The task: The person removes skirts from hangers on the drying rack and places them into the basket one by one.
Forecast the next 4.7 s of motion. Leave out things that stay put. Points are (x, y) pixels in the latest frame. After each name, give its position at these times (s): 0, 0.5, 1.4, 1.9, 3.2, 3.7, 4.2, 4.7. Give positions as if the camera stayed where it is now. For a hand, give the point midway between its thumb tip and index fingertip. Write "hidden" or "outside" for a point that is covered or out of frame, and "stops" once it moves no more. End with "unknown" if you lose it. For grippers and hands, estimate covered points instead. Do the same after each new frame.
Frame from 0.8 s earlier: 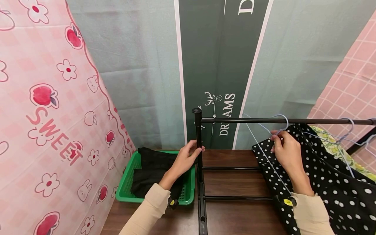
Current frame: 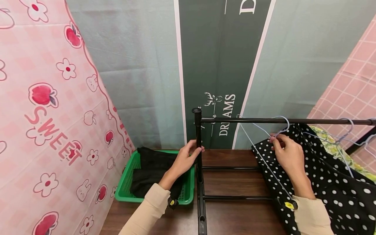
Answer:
black polka dot skirt: (324, 183) (324, 183) (324, 183) (324, 183) (324, 183) (324, 183) (314, 173) (316, 169)
right hand: (280, 138) (279, 141) (286, 145) (307, 138) (345, 145) (346, 145) (344, 143) (345, 139)

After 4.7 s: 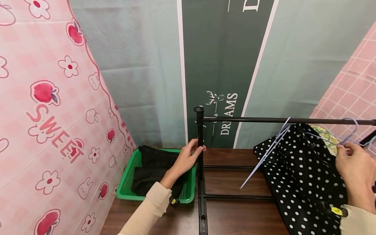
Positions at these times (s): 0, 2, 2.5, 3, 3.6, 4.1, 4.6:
light blue wire hanger: (341, 144) hidden (348, 151) (345, 153) (337, 152) (339, 152) (350, 155)
black polka dot skirt: (317, 183) hidden (306, 184) (302, 186) (297, 185) (298, 187) (301, 190)

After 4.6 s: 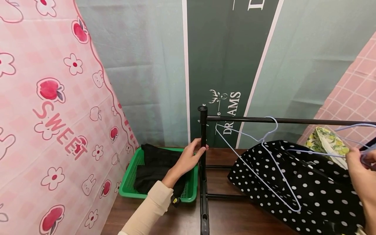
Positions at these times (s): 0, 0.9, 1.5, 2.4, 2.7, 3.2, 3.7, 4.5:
light blue wire hanger: (357, 155) (333, 155) (316, 146) (287, 142) (282, 142) (282, 135) (276, 132) (256, 127)
black polka dot skirt: (308, 189) (292, 188) (285, 182) (278, 183) (276, 182) (276, 174) (270, 172) (250, 167)
left hand: (210, 145) (208, 148) (214, 150) (218, 153) (218, 153) (221, 151) (220, 145) (206, 136)
right hand: (368, 158) (343, 157) (326, 146) (294, 140) (290, 140) (289, 132) (280, 128) (260, 124)

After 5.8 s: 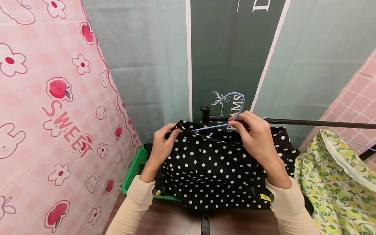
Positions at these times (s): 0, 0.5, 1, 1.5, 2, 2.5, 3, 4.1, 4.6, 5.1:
light blue wire hanger: (234, 126) (222, 126) (212, 126) (208, 126) (203, 126) (195, 125) (188, 123) (174, 120) (171, 121) (174, 121)
black polka dot skirt: (224, 166) (212, 164) (203, 163) (200, 163) (196, 164) (190, 162) (185, 160) (172, 156) stops
left hand: (185, 129) (173, 127) (166, 124) (161, 124) (155, 123) (146, 121) (140, 119) (123, 115) stops
right hand: (235, 124) (222, 122) (214, 123) (208, 125) (203, 125) (194, 123) (188, 120) (173, 116) (170, 117) (174, 117)

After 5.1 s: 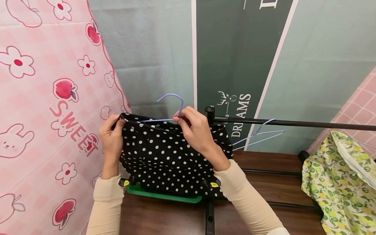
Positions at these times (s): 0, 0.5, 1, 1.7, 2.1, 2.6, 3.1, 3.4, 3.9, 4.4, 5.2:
black polka dot skirt: (173, 157) (174, 158) (172, 159) (171, 159) (172, 159) (166, 160) (164, 160) (164, 161) (165, 163) stops
left hand: (127, 118) (126, 119) (123, 121) (123, 120) (123, 119) (117, 120) (114, 120) (115, 122) (119, 124) (125, 126) (132, 131)
right hand: (177, 118) (179, 120) (180, 121) stops

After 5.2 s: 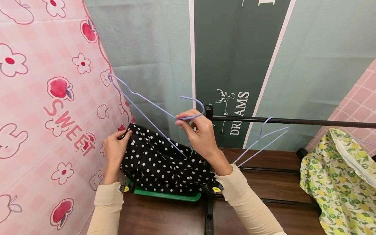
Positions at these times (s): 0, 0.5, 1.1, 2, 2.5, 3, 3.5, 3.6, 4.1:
light blue wire hanger: (173, 125) (176, 119) (184, 124) (188, 133) (192, 136) (194, 138) (201, 138) (202, 139) (211, 140)
black polka dot skirt: (164, 164) (165, 166) (166, 170) (169, 172) (171, 174) (173, 174) stops
left hand: (130, 130) (132, 134) (142, 138) (161, 147) (175, 158) (179, 162) (182, 168) stops
right hand: (179, 121) (186, 115) (193, 118) (196, 127) (199, 130) (201, 133) (208, 133) (210, 133) (219, 134)

